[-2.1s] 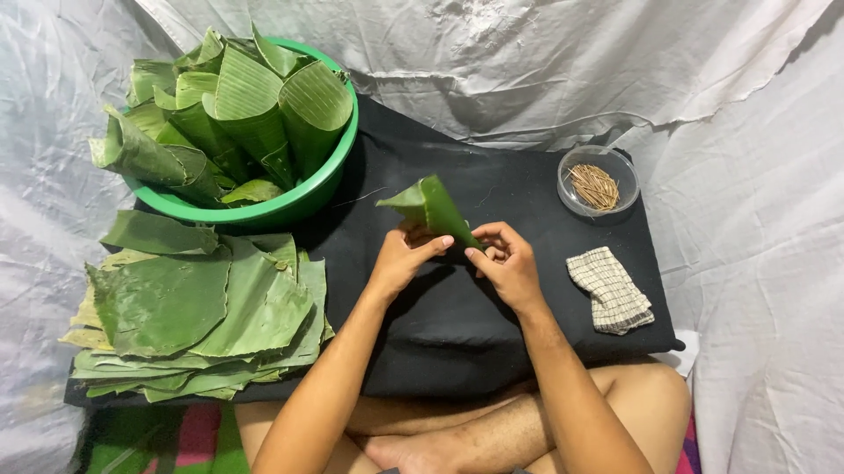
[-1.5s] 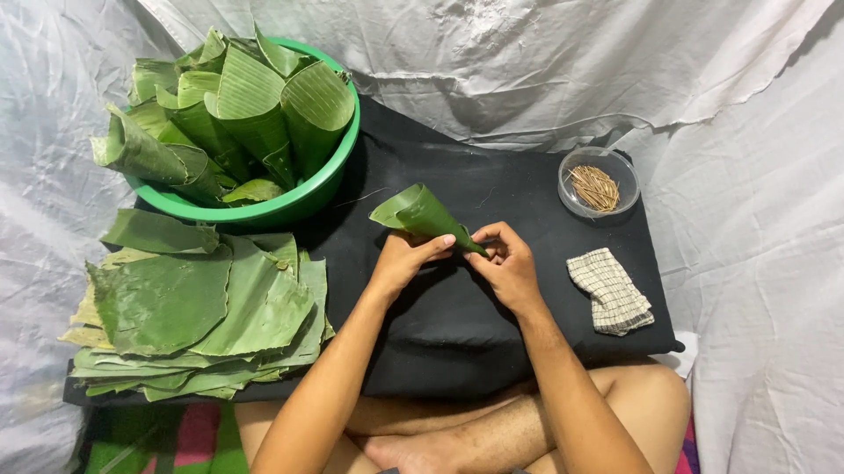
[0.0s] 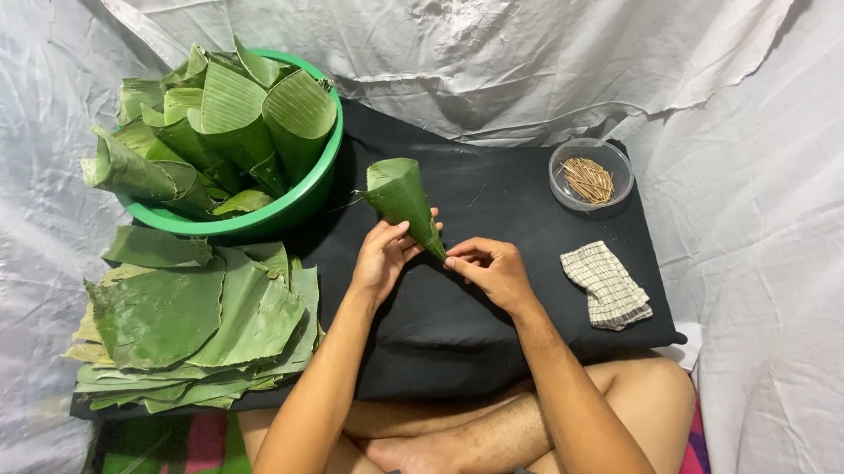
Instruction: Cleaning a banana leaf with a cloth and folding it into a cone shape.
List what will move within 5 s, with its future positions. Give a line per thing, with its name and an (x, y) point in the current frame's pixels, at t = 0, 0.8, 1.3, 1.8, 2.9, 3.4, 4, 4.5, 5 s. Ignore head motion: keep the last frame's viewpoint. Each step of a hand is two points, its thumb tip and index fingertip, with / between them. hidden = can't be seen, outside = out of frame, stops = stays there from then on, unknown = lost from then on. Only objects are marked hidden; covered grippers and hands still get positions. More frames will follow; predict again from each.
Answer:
banana leaf cone: (404, 201) (447, 229) (449, 218) (439, 219) (352, 219) (178, 129) (182, 134) (194, 152) (213, 174)
left hand: (406, 221)/(413, 202) (437, 247)/(443, 224) (438, 245)/(433, 213) (442, 254)/(431, 229) (361, 265)/(340, 247) (176, 208)/(146, 179) (145, 178)/(150, 180) (168, 186)/(176, 195) (99, 233)/(96, 220)
right hand: (451, 264)/(449, 254) (455, 252)/(462, 246) (463, 245)/(468, 234) (456, 252)/(462, 238) (367, 261)/(368, 232) (197, 188)/(183, 155) (205, 169)/(214, 147) (204, 178)/(218, 166) (179, 191)/(184, 187)

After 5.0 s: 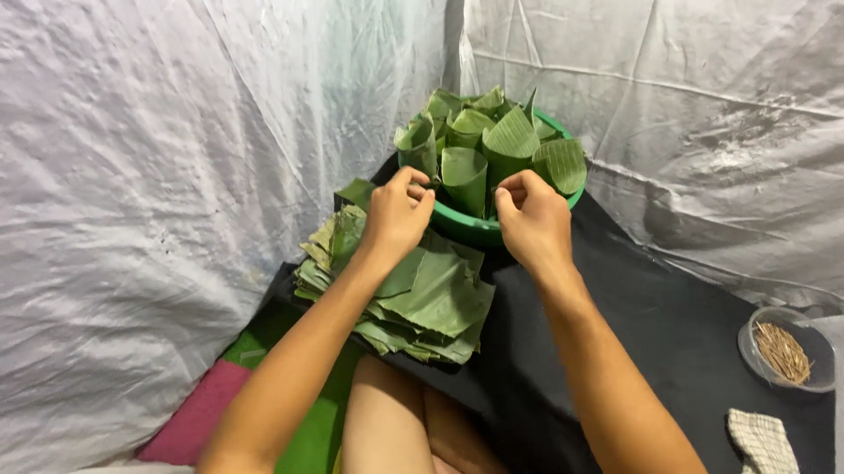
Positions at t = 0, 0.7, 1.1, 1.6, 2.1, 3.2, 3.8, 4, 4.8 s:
rectangular banana leaf sheet: hidden (462, 295) (477, 302) (509, 311) (596, 356) (661, 400) (662, 402) (665, 400) (655, 403)
white checkered cloth: (762, 444) (762, 444) (762, 444) (762, 444) (762, 444) (808, 463) (606, 329) (613, 333) (743, 408)
left hand: (430, 197)/(427, 187) (457, 311)/(460, 277) (465, 304)/(467, 282) (474, 299)/(466, 284) (535, 300)/(541, 298) (589, 366)/(595, 341) (588, 366)/(590, 343) (587, 365)/(589, 340) (593, 372)/(595, 346)
right hand: (502, 198)/(500, 195) (476, 289)/(476, 287) (499, 288)/(498, 289) (575, 321)/(575, 310) (680, 377)/(683, 367) outside/(816, 462) (601, 352)/(594, 325) (608, 356)/(601, 330) (737, 431)/(733, 398)

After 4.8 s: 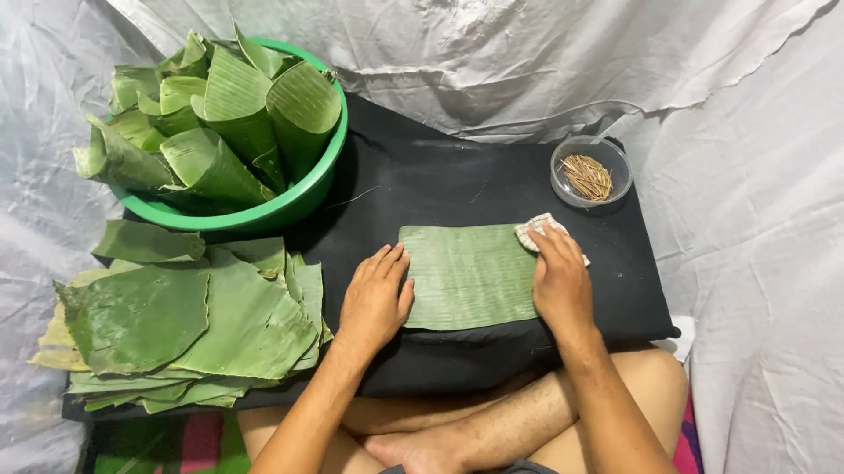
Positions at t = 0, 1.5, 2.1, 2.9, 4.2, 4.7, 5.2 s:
rectangular banana leaf sheet: (471, 276) (492, 272) (465, 280) (465, 282) (464, 282) (468, 279) (484, 272)
white checkered cloth: (543, 234) (553, 242) (506, 238) (511, 252) (484, 250) (522, 231) (427, 266)
right hand: (543, 257)/(529, 233) (555, 270)/(544, 244) (509, 267)/(496, 240) (518, 281)/(499, 255) (487, 280)/(467, 255) (526, 259)/(510, 233) (429, 297)/(413, 272)

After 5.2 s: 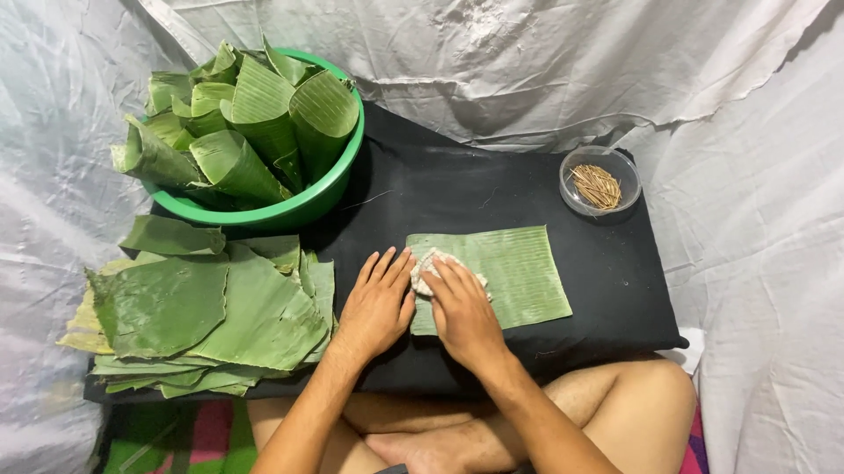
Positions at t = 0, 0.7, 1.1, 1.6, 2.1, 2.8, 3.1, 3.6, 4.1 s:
white checkered cloth: (437, 271) (531, 255) (516, 243) (441, 283) (536, 267) (440, 265) (432, 283) (529, 264) (467, 274)
left hand: (412, 295)/(411, 260) (411, 296)/(410, 259) (416, 314)/(410, 261) (416, 316)/(409, 260) (419, 323)/(410, 260) (434, 344)/(410, 260) (434, 345)/(410, 260) (440, 335)/(409, 260) (412, 290)/(414, 259)
right hand: (437, 300)/(422, 274) (535, 283)/(521, 258) (526, 271)/(508, 245) (453, 307)/(427, 286) (546, 293)/(526, 268) (464, 288)/(437, 268) (446, 307)/(419, 289) (536, 292)/(519, 264) (484, 295)/(461, 275)

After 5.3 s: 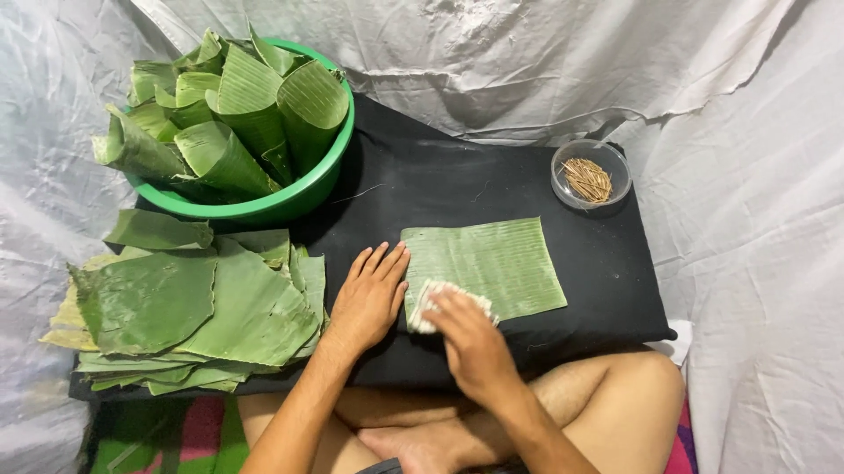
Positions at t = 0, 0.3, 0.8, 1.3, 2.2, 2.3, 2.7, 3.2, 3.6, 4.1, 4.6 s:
rectangular banana leaf sheet: (483, 271) (479, 270) (482, 276) (469, 275) (463, 219) (462, 247) (469, 266) (465, 267) (475, 265) (461, 268) (468, 267)
white checkered cloth: (439, 303) (487, 293) (592, 271) (630, 298) (630, 298) (630, 298) (589, 283) (548, 243) (396, 228) (479, 228) (546, 231)
left hand: (404, 285)/(402, 250) (404, 284)/(403, 250) (406, 284)/(409, 255) (411, 248)/(412, 223) (394, 261)/(405, 243) (400, 288)/(409, 280) (404, 283)/(407, 266) (403, 281)/(402, 256) stops
right hand: (447, 334)/(424, 313) (493, 327)/(472, 300) (585, 294)/(572, 273) (514, 234)/(517, 199) (548, 246)/(531, 240) (546, 281)/(529, 273) (577, 299)/(579, 269) (559, 266)/(544, 243) (404, 246)/(385, 230) (481, 251)/(465, 232) (548, 251)/(536, 230)

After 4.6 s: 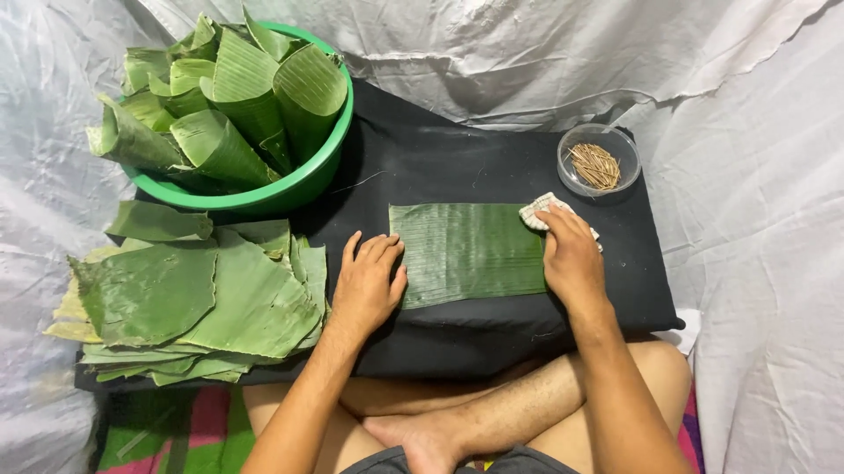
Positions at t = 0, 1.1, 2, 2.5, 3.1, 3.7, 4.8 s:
rectangular banana leaf sheet: (468, 253) (464, 254) (463, 258) (486, 251) (466, 253) (454, 267) hidden
white checkered cloth: (549, 215) (482, 224) (474, 225) (436, 245) (539, 235) (453, 244) (546, 241)
left hand: (403, 268)/(401, 246) (401, 267)/(398, 249) (396, 268)/(392, 242) (390, 268)/(391, 241) (389, 267)/(389, 241) (383, 264)/(389, 241) unknown
right hand: (551, 236)/(538, 215) (486, 252)/(467, 232) (484, 248)/(462, 229) (441, 268)/(419, 252) (548, 258)/(525, 239) (468, 268)/(442, 251) (546, 268)/(522, 247)

